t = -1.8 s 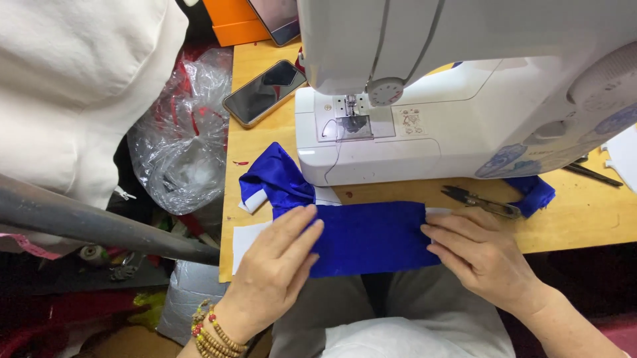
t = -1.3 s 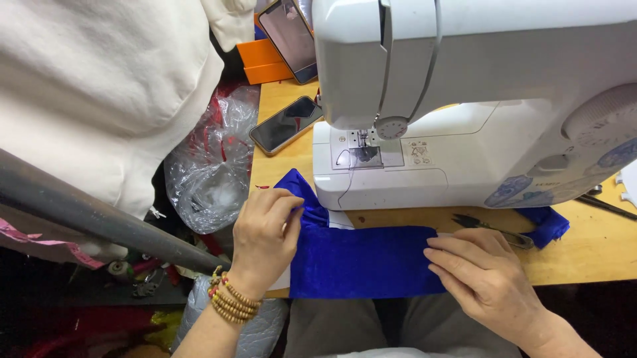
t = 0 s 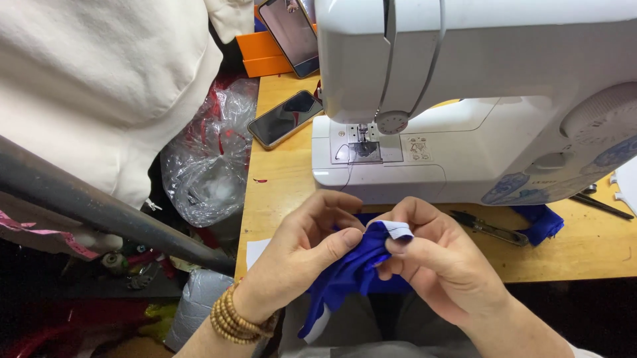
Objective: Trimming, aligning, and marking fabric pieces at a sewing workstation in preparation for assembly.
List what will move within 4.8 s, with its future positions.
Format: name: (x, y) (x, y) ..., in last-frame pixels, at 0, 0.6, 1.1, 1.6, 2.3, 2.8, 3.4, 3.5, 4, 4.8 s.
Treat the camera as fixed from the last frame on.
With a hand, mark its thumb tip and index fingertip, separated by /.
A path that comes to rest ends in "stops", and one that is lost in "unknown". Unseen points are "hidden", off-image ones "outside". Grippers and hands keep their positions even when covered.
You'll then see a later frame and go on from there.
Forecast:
royal blue satin piece with white end tabs: (350, 268) (366, 280) (388, 310) (391, 312) (410, 339) (377, 287) (387, 276) (386, 269) (372, 254) (368, 255)
left hand: (356, 232)/(360, 207) (334, 264)/(306, 287) (400, 293)/(390, 296) (372, 311)/(379, 308) outside/(389, 343) (294, 301)/(307, 277) (276, 285)/(278, 278) (277, 270)/(282, 267) (276, 248)/(273, 254) (271, 243)/(271, 242)
right hand: (388, 240)/(404, 240) (449, 245)/(438, 237) (426, 303)/(432, 268) (419, 297)/(409, 288) (457, 336)/(481, 333) (470, 253)/(486, 244) (495, 264)/(496, 250) (488, 248)/(493, 236) (446, 231)/(449, 227) (440, 226)/(443, 222)

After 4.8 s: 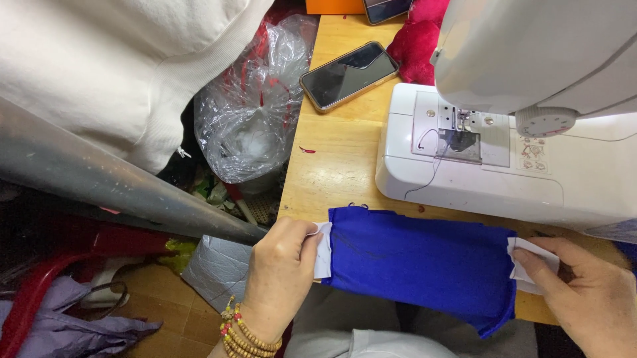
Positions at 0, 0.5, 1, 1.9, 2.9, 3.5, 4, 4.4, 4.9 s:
royal blue satin piece with white end tabs: (420, 265) (416, 262) (412, 262) (410, 264) (428, 273) (443, 275) (444, 270) (441, 268) (438, 269)
left hand: (316, 235)/(315, 234) (316, 232)/(316, 230) (313, 235)/(311, 230) (311, 236)/(304, 221) (313, 229)/(310, 225) (317, 230)/(321, 235) (335, 231)/(325, 217) (363, 244)/(350, 218) (355, 245)/(335, 231)
right hand: (521, 252)/(524, 247) (537, 272)/(530, 262) (531, 265)/(544, 252) (524, 279)/(528, 259) (560, 299)/(577, 301) (550, 294)/(521, 269) (536, 279)/(519, 261) (533, 280)/(519, 261) (532, 279)/(530, 245)

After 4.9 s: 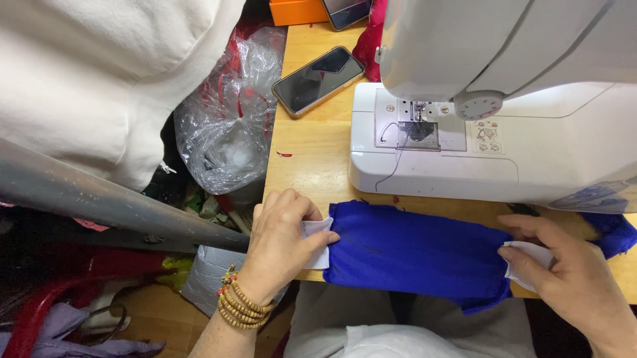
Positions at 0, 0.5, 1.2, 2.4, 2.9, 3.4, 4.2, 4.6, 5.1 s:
royal blue satin piece with white end tabs: (416, 253) (414, 249) (420, 249) (384, 240) (354, 229) (351, 229) (349, 226) stops
left hand: (336, 238)/(315, 226) (331, 222)/(321, 224) (348, 224)/(343, 213) (311, 192)/(316, 177) (458, 243)/(458, 245) (448, 231)/(452, 249) (451, 239)/(448, 232) (445, 240)/(451, 209) (441, 224)/(436, 220)
right hand: (504, 253)/(500, 221) (503, 252)/(507, 250) (505, 250)/(509, 241) (467, 263)/(479, 246) (463, 262)/(473, 242) (493, 233)/(468, 225) (470, 239)/(462, 228) (497, 242)/(463, 222) (470, 241)/(476, 227)

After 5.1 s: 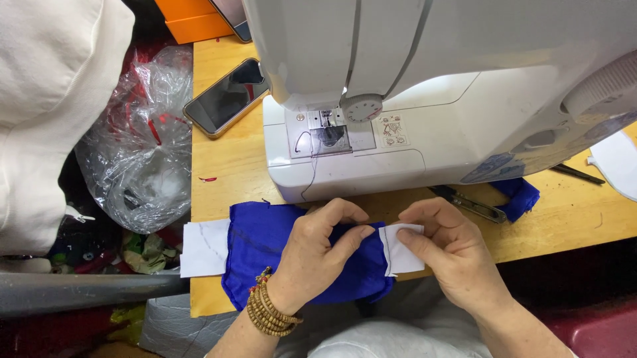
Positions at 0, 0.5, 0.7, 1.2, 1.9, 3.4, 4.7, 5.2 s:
royal blue satin piece with white end tabs: (279, 247) (322, 244) (318, 253) (328, 254) (347, 249) (352, 246) (330, 251) (323, 260)
left hand: (369, 227)/(365, 223) (334, 266)/(326, 245) (291, 282)/(282, 277) (226, 244)/(215, 238) (214, 238)/(215, 223) (267, 227)/(252, 212) (331, 324)/(324, 281) (307, 305)/(305, 302)
right hand: (401, 235)/(404, 221) (399, 241)/(397, 233) (401, 244)/(398, 235) (414, 241)/(410, 234) (431, 234)/(426, 228) (433, 234)/(429, 227) (433, 218)/(428, 210) (404, 319)/(374, 269)

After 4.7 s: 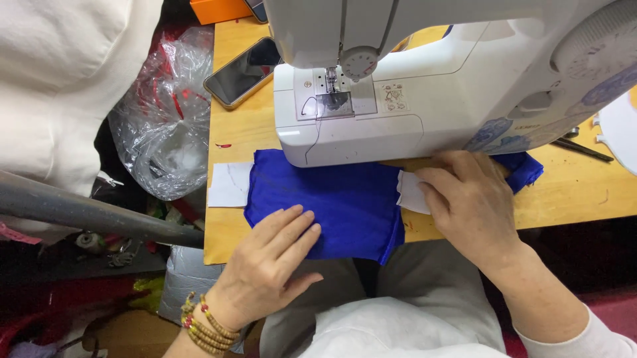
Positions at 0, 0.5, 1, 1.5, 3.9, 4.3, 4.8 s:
royal blue satin piece with white end tabs: (326, 207) (320, 216) (323, 212) (319, 221) (320, 210) (316, 208) (313, 211)
left hand: (324, 271)/(319, 230) (304, 253)/(301, 250) (293, 244)/(293, 248) (273, 266)/(266, 247) (307, 242)/(296, 214) (262, 239)/(255, 219) (221, 232)/(220, 218)
right hand: (425, 181)/(420, 174) (394, 276)/(367, 227) (403, 237)/(387, 234) (390, 255)/(386, 241) unknown

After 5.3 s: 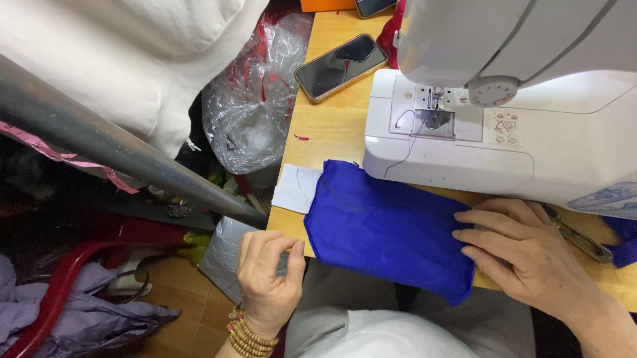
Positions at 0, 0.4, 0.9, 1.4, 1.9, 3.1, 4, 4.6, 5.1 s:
royal blue satin piece with white end tabs: (390, 231) (392, 231) (386, 213) (385, 207) (388, 205) (383, 223) (381, 225) (388, 226) (391, 226)
left hand: (297, 241)/(296, 244) (305, 213)/(298, 223) (297, 176)/(289, 162) (288, 167)/(288, 159) (290, 167)/(275, 136) (282, 166)/(277, 126) (286, 159)/(294, 125) (304, 230)/(326, 210) (326, 226)/(343, 199)
right hand: (465, 251)/(453, 239) (466, 253)/(452, 240) (393, 251)/(385, 233) (333, 238)/(327, 206) (333, 239)/(325, 207) (443, 256)/(433, 232) (449, 259)/(441, 241) (470, 243)/(461, 232) (498, 228)/(501, 216)

